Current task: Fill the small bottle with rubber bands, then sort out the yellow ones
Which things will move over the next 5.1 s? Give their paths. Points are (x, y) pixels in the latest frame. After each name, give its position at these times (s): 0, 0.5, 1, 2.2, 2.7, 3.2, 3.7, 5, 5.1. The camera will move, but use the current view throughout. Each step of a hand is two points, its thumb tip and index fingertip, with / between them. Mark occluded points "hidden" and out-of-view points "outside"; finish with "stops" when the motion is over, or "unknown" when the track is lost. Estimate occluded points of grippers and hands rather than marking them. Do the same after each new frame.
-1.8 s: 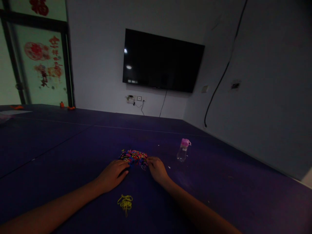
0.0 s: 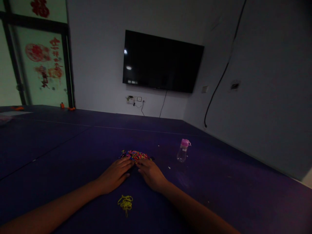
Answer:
yellow rubber band: hidden hidden hidden hidden hidden (138, 172) (127, 195) hidden hidden
left hand: (128, 174)/(135, 166) (128, 175)/(134, 165) (128, 175)/(135, 166) (128, 175)/(137, 169) (127, 175)/(137, 169) (131, 183)/(138, 172) (127, 170)/(131, 168) (132, 187)/(134, 175) (131, 181)/(134, 174)
right hand: (139, 171)/(133, 167) (140, 170)/(134, 165) (139, 171)/(133, 165) (138, 172)/(132, 166) (141, 168)/(134, 163) (142, 173)/(136, 176) (132, 199)/(132, 205) (150, 164)/(147, 164) (150, 164)/(147, 164)

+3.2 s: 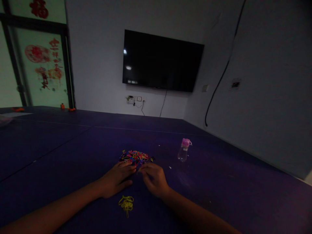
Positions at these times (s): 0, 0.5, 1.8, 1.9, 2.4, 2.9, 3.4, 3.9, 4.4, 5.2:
yellow rubber band: (138, 172) (128, 196) hidden hidden hidden hidden hidden hidden hidden hidden
yellow rubber band: hidden hidden hidden hidden (135, 172) (128, 192) hidden hidden hidden hidden
left hand: (132, 183)/(139, 172) (128, 170)/(132, 168) (133, 187)/(135, 175) (132, 181)/(135, 174) (128, 172)/(131, 167) (127, 171)/(130, 163) (126, 170)/(128, 162) (126, 171)/(129, 163) (127, 171)/(131, 165) (127, 171)/(132, 164)
right hand: (143, 173)/(137, 176) (133, 200)/(133, 205) (151, 164)/(148, 164) (150, 164)/(147, 164) (138, 176)/(133, 177) (131, 190)/(126, 193) (143, 166)/(139, 161) (143, 167)/(140, 162) (144, 166)/(141, 166) (144, 165)/(141, 167)

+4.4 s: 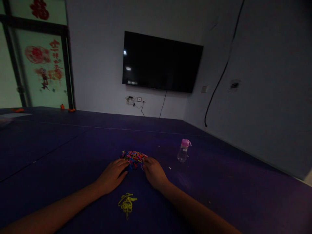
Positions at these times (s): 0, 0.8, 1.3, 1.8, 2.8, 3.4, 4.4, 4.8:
yellow rubber band: hidden hidden hidden (136, 162) (136, 164) (134, 174) hidden hidden
right hand: (144, 167)/(141, 167) (144, 166)/(141, 168) (145, 165)/(142, 168) (140, 171)/(135, 167) (139, 172)/(133, 167) (138, 179)/(132, 179) (140, 172)/(135, 172) (143, 167)/(137, 164)

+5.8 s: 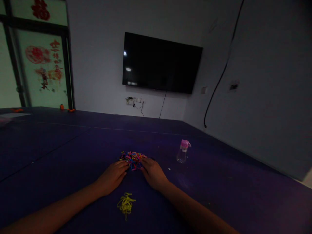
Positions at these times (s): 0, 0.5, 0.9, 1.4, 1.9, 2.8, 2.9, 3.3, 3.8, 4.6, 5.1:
left hand: (125, 172)/(131, 168) (126, 174)/(133, 168) (126, 174)/(133, 168) (125, 174)/(132, 169) (125, 173)/(133, 168) (125, 176)/(137, 169) (124, 176)/(138, 169) (124, 176)/(136, 170) (125, 176)/(136, 171) (126, 177)/(136, 173) (125, 175)/(133, 170)
right hand: (142, 169)/(138, 162) (128, 206)/(123, 203) (129, 202)/(122, 196) (145, 170)/(143, 175) (147, 163)/(141, 166) (138, 171)/(134, 170) (138, 172)/(133, 170) (138, 174)/(132, 171) (139, 175)/(132, 172) (138, 175)/(131, 172) (140, 171)/(133, 167)

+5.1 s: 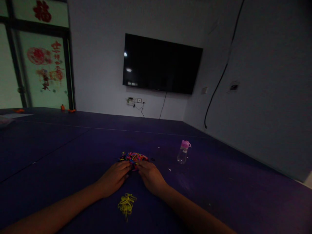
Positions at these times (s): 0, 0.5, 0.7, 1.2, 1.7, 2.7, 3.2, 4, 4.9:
yellow rubber band: (136, 164) (132, 182) (124, 198) hidden hidden hidden hidden hidden hidden
left hand: (126, 176)/(134, 170) (124, 170)/(128, 169) (123, 170)/(126, 167) (123, 170)/(126, 167) (124, 171)/(129, 166) (125, 172)/(130, 168) (125, 171)/(132, 165) (126, 173)/(134, 166) (125, 174)/(136, 167)
right hand: (140, 172)/(133, 167) (135, 193)/(128, 189) (127, 212)/(122, 208) (134, 180)/(129, 174) (137, 176)/(134, 170) (132, 180)/(128, 172) (137, 173)/(134, 170) (138, 172)/(135, 170) (138, 173)/(132, 165)

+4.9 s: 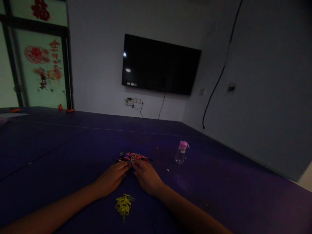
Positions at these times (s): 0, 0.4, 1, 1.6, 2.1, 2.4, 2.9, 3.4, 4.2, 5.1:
yellow rubber band: hidden hidden (132, 168) (131, 167) (132, 167) (131, 167) (132, 175) (126, 195) hidden hidden
left hand: (123, 175)/(134, 167) (125, 177)/(129, 177) (126, 176)/(133, 175) (125, 176)/(134, 173) (124, 177)/(135, 174) (124, 176)/(135, 172) (123, 174)/(131, 171) (119, 168)/(123, 163) (119, 169)/(123, 163) (125, 175)/(133, 173)
right hand: (136, 173)/(130, 166) (136, 173)/(132, 169) (135, 174)/(131, 174) (135, 175)/(130, 173) (135, 175)/(128, 173) (135, 175)/(128, 171) (135, 182)/(130, 184) (130, 196)/(127, 200) (138, 172)/(133, 173) (134, 178)/(128, 174)

